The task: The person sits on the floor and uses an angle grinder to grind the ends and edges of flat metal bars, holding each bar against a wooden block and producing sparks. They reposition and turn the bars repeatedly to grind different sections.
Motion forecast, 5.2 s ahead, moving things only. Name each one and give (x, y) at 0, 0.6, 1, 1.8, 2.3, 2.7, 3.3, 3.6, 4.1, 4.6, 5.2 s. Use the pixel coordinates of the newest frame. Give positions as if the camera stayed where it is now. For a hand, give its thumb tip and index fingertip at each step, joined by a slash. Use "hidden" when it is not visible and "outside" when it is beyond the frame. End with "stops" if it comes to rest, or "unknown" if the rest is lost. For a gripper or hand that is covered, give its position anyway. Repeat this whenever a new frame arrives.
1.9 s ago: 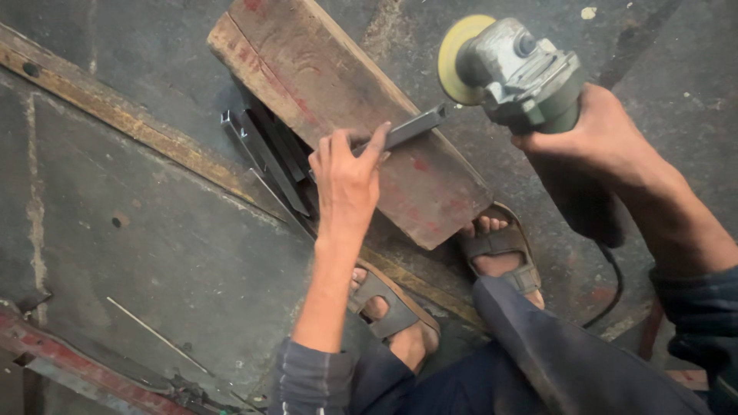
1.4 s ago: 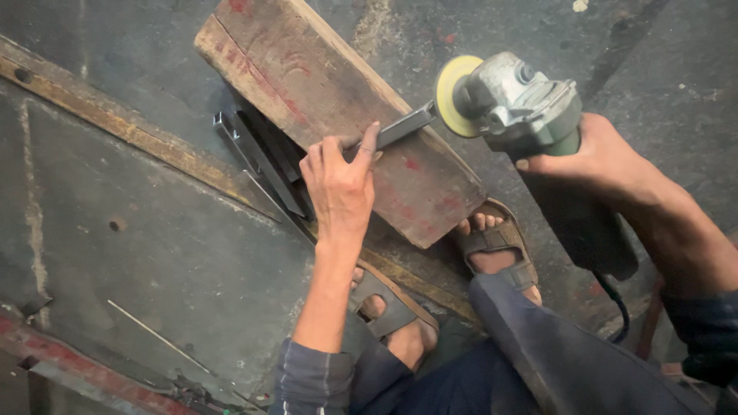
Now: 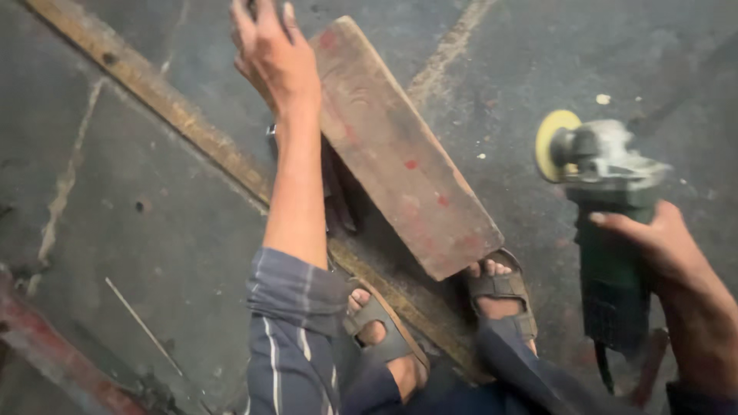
angle grinder with yellow disc: (611, 213) (638, 218) (667, 194) (576, 208) (562, 183) (567, 169) (555, 177) stops
short dark metal channel bar: hidden (272, 215) (363, 163) (411, 193) (413, 181) (411, 184) stops
left hand: outside (280, 193)/(262, 201) (368, 161)/(371, 135) (426, 194)/(429, 169) (430, 179)/(436, 151) stops
right hand: (592, 214)/(587, 196) (668, 175)/(620, 160) (706, 170)/(644, 148) (555, 229)/(562, 207) (541, 212)/(553, 183) (543, 200)/(555, 175) (527, 209)/(545, 177) (523, 211)/(541, 177) (521, 209)/(544, 175) (523, 212)/(541, 177) (523, 206)/(546, 172)

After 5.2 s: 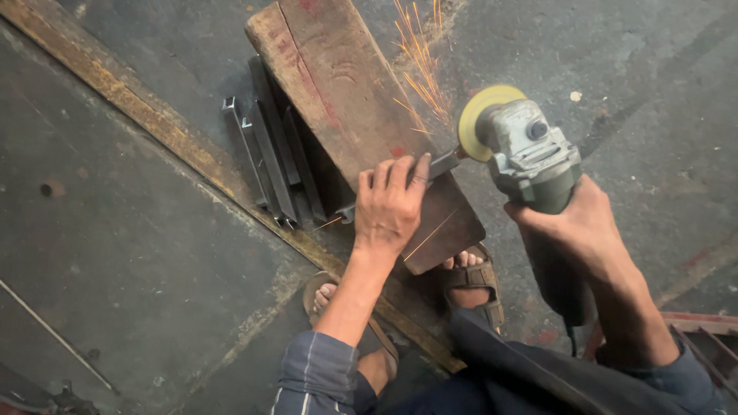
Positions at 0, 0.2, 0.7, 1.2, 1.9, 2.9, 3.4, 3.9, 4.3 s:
angle grinder with yellow disc: (540, 182) (543, 184) (549, 183) (581, 194) (575, 204) (542, 186) (529, 183) (502, 189) (500, 184)
short dark metal channel bar: (400, 184) (401, 183) (403, 184) (393, 160) (404, 171) (401, 174) (394, 175) (376, 172) (378, 167)
left hand: (416, 181)/(425, 153) (424, 182)/(424, 152) (419, 187)/(426, 158) (391, 146)/(352, 118) (411, 187)/(420, 150) (407, 181)/(423, 150) (398, 179)/(415, 152) (374, 179)/(390, 150) (376, 186)/(387, 151)
right hand: (513, 207)/(532, 174) (516, 210)/(534, 173) (524, 209)/(536, 181) (553, 212)/(563, 188) (548, 224)/(555, 199) (517, 209)/(524, 183) (507, 211)/(514, 176) (501, 223)/(504, 182) (496, 219)/(497, 186)

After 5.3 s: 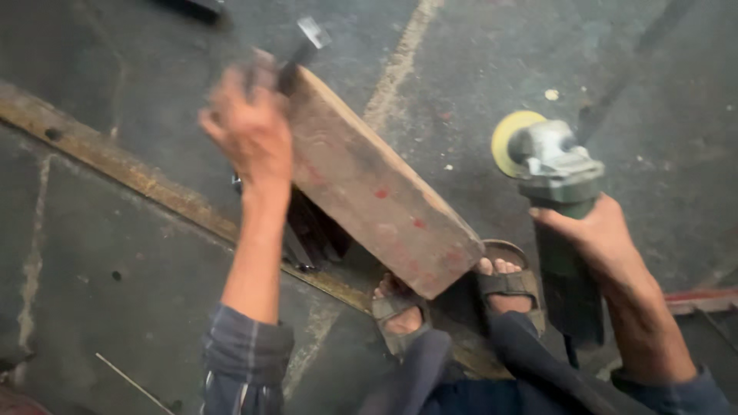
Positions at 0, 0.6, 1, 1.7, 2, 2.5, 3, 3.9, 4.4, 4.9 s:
angle grinder with yellow disc: (562, 198) (636, 171) (656, 163) (555, 210) (539, 210) (547, 215) (550, 219) (549, 220) (549, 222) (550, 228)
short dark metal channel bar: hidden (252, 216) (238, 216) (388, 226) (393, 225) (394, 227) stops
left hand: (274, 88)/(260, 42) (258, 208)/(246, 216) (254, 224)/(228, 217) (382, 241)/(379, 216) (386, 241)/(384, 215) stops
right hand: (540, 212)/(546, 198) (605, 184)/(604, 179) (623, 197)/(627, 173) (536, 236)/(542, 211) (521, 238)/(527, 207) (526, 241)/(532, 211) (531, 250)/(533, 215) (526, 253)/(530, 215) (528, 257)/(528, 217) (532, 264)/(532, 222)

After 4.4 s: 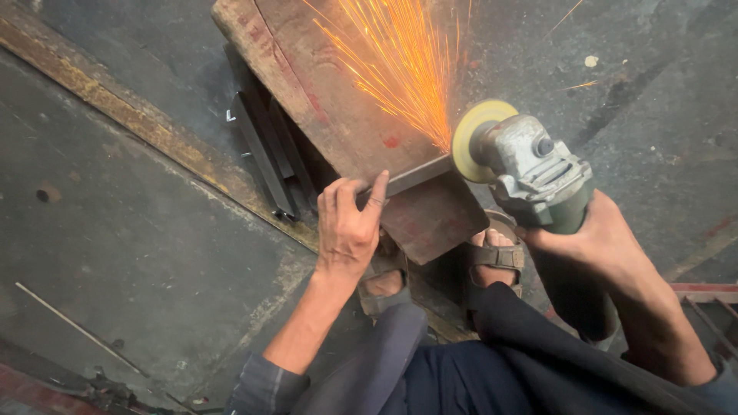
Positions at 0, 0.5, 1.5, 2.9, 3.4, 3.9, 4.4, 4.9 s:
angle grinder with yellow disc: (553, 198) (552, 205) (565, 210) (560, 197) (591, 215) (602, 223) (610, 181) (539, 187)
short dark metal channel bar: (392, 186) (391, 186) (399, 186) (398, 186) (360, 150) (400, 143) (393, 159) (396, 175)
left hand: (379, 200)/(385, 172) (381, 198)/(383, 169) (378, 212)/(388, 187) (373, 205)/(388, 174) (355, 159)/(317, 129) (410, 136)/(340, 101) (384, 175)/(407, 136) (396, 185)/(406, 154)
right hand: (526, 231)/(530, 191) (527, 239)/(533, 197) (538, 241)/(543, 199) (537, 229)/(537, 194) (595, 196)/(583, 169) (611, 222)/(598, 197) (588, 199)/(584, 164) (517, 216)/(522, 182)

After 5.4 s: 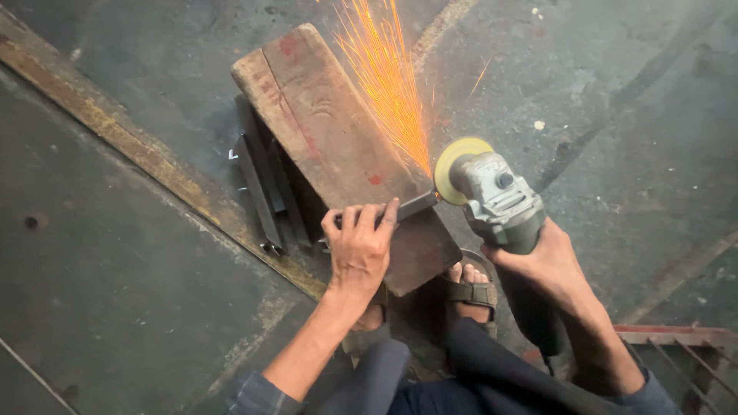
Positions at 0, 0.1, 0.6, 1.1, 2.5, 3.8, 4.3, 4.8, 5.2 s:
angle grinder with yellow disc: (510, 225) (508, 227) (517, 231) (523, 234) (522, 235) (528, 248) (530, 244) (521, 248) (532, 237)
right hand: (489, 248)/(503, 217) (487, 252)/(503, 217) (492, 255)/(507, 221) (497, 256)/(515, 220) (498, 260)/(508, 222) (500, 272)/(506, 242) (503, 266)/(510, 240) (499, 276)/(507, 240) (506, 259)/(510, 230)

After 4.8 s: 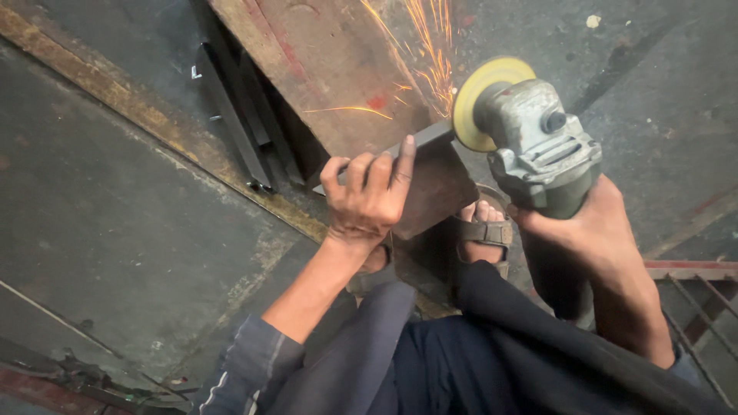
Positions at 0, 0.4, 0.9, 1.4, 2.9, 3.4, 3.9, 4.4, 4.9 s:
angle grinder with yellow disc: (551, 179) (565, 166) (557, 184) (566, 181) (663, 113) (663, 101) (603, 144) (579, 144) (570, 135)
short dark metal channel bar: (386, 157) (391, 153) (388, 151) (354, 33) hidden hidden hidden hidden hidden
short dark metal channel bar: (234, 116) (234, 116) (234, 116) (234, 116) (234, 116) (250, 107) (373, 120) (397, 143) (398, 144)
left hand: (398, 170)/(406, 139) (397, 167)/(407, 138) (396, 162)/(405, 131) (350, 35)/outside (243, 96)/(184, 92) (255, 102)/(239, 84) (375, 131)/(379, 107) (392, 155)/(407, 123) (395, 156)/(412, 123)
right hand: (522, 211)/(534, 170) (532, 192)/(539, 158) (543, 202)/(530, 174) (557, 196)/(543, 181) outside/(669, 34) (660, 96)/(648, 73) (578, 164)/(586, 144) (539, 167)/(586, 121) (533, 161)/(576, 122)

